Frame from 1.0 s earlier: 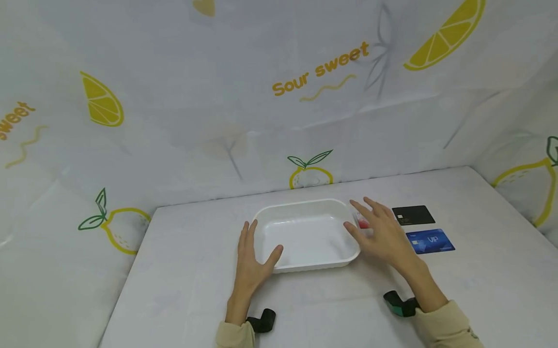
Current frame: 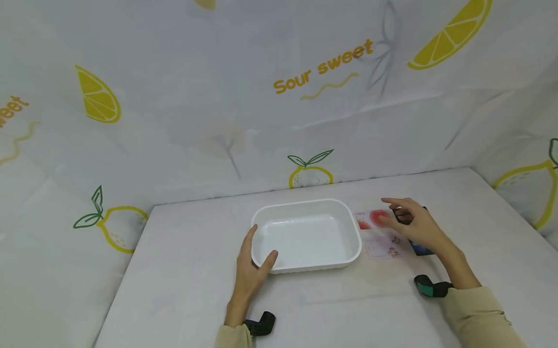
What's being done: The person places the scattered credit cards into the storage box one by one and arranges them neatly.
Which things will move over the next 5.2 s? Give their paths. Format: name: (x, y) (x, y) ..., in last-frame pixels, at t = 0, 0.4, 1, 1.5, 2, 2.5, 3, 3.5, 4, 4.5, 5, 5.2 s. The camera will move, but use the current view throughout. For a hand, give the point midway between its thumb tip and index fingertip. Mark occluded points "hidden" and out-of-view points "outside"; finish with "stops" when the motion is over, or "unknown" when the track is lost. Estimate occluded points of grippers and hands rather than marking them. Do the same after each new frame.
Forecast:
white card with red circles: (375, 219) (375, 219) (375, 219) (376, 219) (376, 219) (376, 218) (376, 216) (376, 217) (374, 218) (374, 213) (369, 203) (364, 201)

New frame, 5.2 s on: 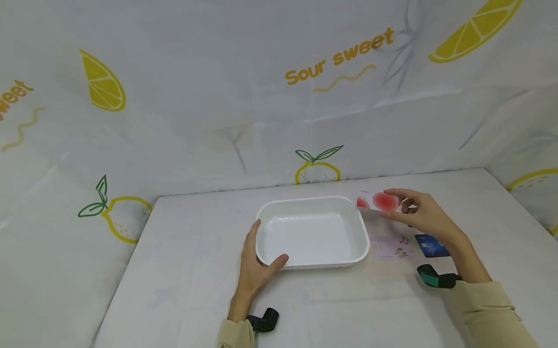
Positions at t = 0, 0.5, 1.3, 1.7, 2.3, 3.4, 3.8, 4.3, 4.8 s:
white card with red circles: (378, 201) (363, 202) (327, 214) (318, 218) (308, 222) (288, 230) stops
right hand: (392, 206) (376, 207) (342, 219) (332, 222) (321, 226) (301, 234) (298, 233) stops

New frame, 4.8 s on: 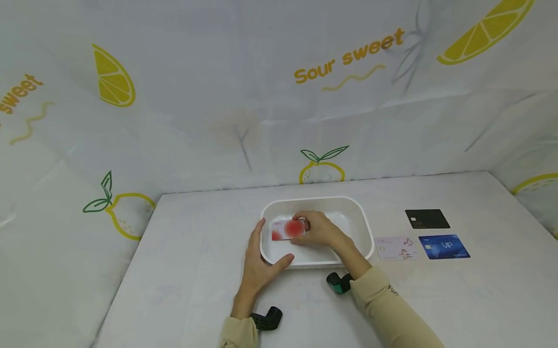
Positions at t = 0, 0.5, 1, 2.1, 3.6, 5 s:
right hand: (299, 232) (300, 232) (300, 231) (300, 232) (301, 232) (328, 242)

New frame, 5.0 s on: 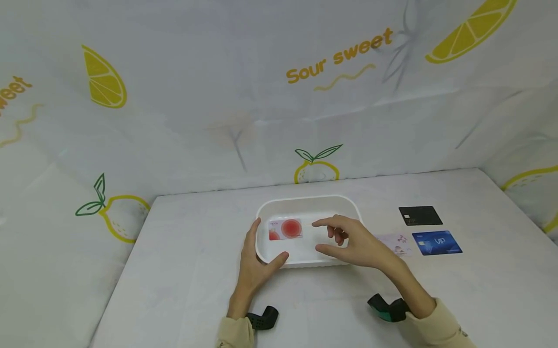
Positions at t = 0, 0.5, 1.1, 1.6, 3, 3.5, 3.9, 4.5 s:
right hand: (322, 241) (338, 244) (368, 239) (394, 241) (410, 248) stops

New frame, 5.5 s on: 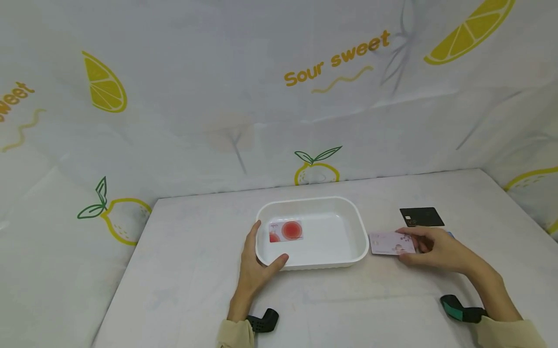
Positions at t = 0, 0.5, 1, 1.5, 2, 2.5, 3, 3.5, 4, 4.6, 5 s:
pale pink patterned card: (392, 243) (397, 240) (399, 235) (393, 232) (384, 231) (374, 229) (359, 228) (352, 227) (344, 225) (335, 223) (330, 223)
right hand: (406, 248) (412, 244) (415, 241) (410, 237) (398, 236) (387, 235) (373, 232) (366, 230) (357, 229) (348, 225) (342, 225)

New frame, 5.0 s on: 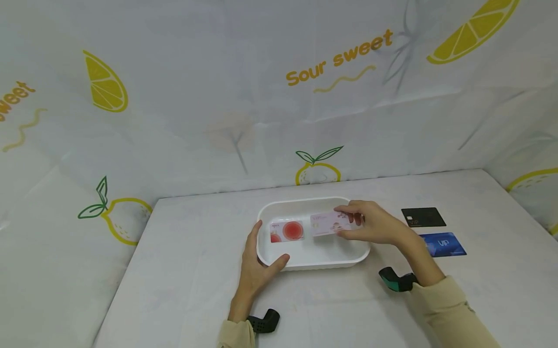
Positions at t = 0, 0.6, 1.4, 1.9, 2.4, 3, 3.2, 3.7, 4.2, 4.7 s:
right hand: (344, 225) (338, 225) (337, 226) (337, 227) (336, 228) (335, 227) stops

